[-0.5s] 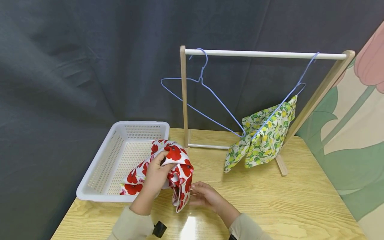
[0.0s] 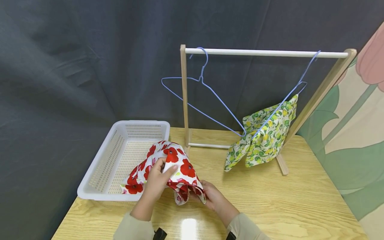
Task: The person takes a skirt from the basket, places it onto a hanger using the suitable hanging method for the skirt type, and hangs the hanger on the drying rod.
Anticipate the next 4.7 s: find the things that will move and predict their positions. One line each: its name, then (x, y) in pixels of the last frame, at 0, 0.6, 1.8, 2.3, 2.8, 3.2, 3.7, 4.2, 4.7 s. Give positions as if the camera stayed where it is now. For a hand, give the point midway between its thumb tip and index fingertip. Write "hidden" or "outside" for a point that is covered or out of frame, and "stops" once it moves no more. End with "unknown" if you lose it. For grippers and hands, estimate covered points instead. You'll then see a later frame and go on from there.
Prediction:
white skirt with red flowers: (173, 168) (174, 170) (177, 169) (176, 169) (177, 171) (178, 170) (185, 168) (195, 170) (204, 177)
white plastic basket: (125, 159) (125, 159) (133, 162) stops
left hand: (179, 164) (169, 163) (161, 164) (164, 170) (162, 175) (160, 166) (167, 155) (179, 154) (193, 162)
right hand: (198, 183) (208, 175) (213, 176) (214, 178) (214, 179) (219, 178) (227, 173) (239, 170) (247, 172)

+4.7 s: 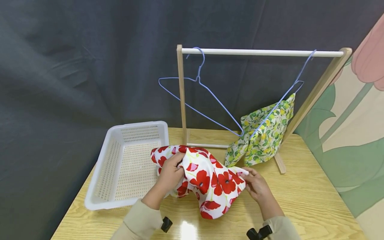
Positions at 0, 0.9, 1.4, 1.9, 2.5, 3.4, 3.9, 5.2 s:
white skirt with red flowers: (203, 177) (206, 189) (207, 190) (209, 192) (204, 194) (205, 193) (205, 195) (204, 188)
white plastic basket: (131, 164) (131, 164) (128, 163) (127, 163) (124, 162) stops
left hand: (191, 163) (190, 178) (188, 187) (185, 198) (184, 189) (177, 172) (177, 176) (177, 170)

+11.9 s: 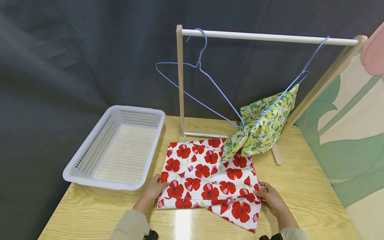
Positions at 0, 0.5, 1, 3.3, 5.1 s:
left hand: (171, 183) (172, 174) (171, 171) (180, 146) (169, 146)
right hand: (259, 187) (259, 188) (256, 192) (251, 148) unknown

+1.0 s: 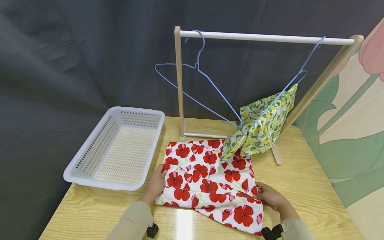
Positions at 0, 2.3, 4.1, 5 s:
white skirt with red flowers: (211, 181) (209, 180) (204, 174) (202, 175)
left hand: (170, 171) (179, 147) (169, 147) (160, 179)
right hand: (255, 191) (251, 148) unknown

